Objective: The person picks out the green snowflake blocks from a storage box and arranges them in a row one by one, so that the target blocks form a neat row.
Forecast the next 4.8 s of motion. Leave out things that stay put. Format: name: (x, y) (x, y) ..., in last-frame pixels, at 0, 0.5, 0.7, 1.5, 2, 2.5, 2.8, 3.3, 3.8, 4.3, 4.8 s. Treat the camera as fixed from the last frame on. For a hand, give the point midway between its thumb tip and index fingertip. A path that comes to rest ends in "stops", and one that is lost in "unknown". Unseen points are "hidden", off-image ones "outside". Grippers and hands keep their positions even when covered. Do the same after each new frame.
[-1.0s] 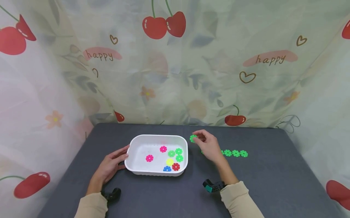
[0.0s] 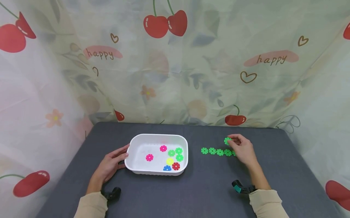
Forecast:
green snowflake block: (227, 141) (245, 145) (250, 148) (251, 154) hidden hidden hidden (252, 154) stops
right hand: (226, 137) (243, 141) (247, 144) (249, 150) (247, 144) (236, 138) (228, 134) (214, 130) (200, 131) (184, 135) (170, 139)

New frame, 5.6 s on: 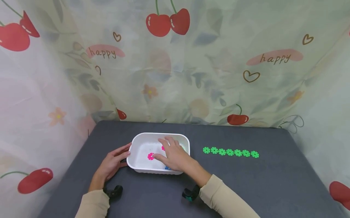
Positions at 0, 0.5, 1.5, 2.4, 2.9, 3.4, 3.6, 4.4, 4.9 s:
green snowflake block: hidden hidden (167, 155) (160, 156) (159, 158) (159, 159) (158, 159) (168, 136) (180, 137)
right hand: (157, 146) (158, 146) (162, 141) (156, 152) (159, 155) (160, 157) (159, 155) (167, 133) (180, 133)

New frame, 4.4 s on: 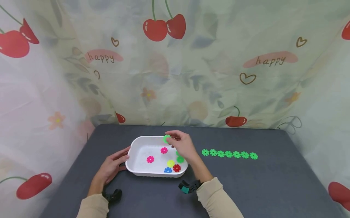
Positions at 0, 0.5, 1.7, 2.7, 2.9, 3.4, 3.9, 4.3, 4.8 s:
green snowflake block: (167, 139) (179, 140) (220, 142) (259, 151) (260, 153) (260, 155) stops
right hand: (166, 135) (178, 135) (219, 138) (256, 147) (258, 149) (259, 151) (252, 141) (239, 137) (225, 134)

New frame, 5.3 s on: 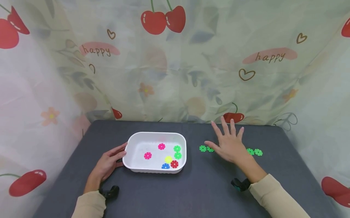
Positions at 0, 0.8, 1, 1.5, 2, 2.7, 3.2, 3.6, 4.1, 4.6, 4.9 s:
green snowflake block: (177, 148) (177, 148) (177, 148) (177, 148) (177, 148) (177, 148) (172, 151) (167, 153) (162, 155) (158, 155) (158, 157)
right hand: (208, 131) (183, 136) unknown

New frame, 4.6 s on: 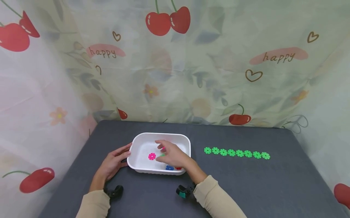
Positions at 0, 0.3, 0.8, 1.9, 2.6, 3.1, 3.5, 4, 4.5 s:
green snowflake block: (162, 156) (162, 157) (162, 158) (167, 139) (195, 133) (212, 136) (229, 139) (249, 142) (269, 150)
right hand: (156, 149) (159, 152) (161, 155) (166, 137) (193, 130) (210, 133) (226, 135) (246, 139) (266, 145)

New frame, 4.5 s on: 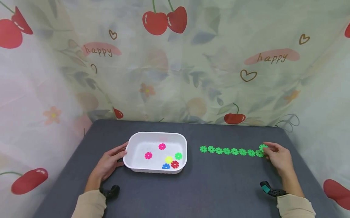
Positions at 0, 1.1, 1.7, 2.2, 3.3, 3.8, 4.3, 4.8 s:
green snowflake block: (263, 148) (267, 154) hidden hidden (268, 154) stops
right hand: (260, 144) (265, 148) (255, 138) (241, 133) (210, 133) (196, 130) (181, 132) (167, 137)

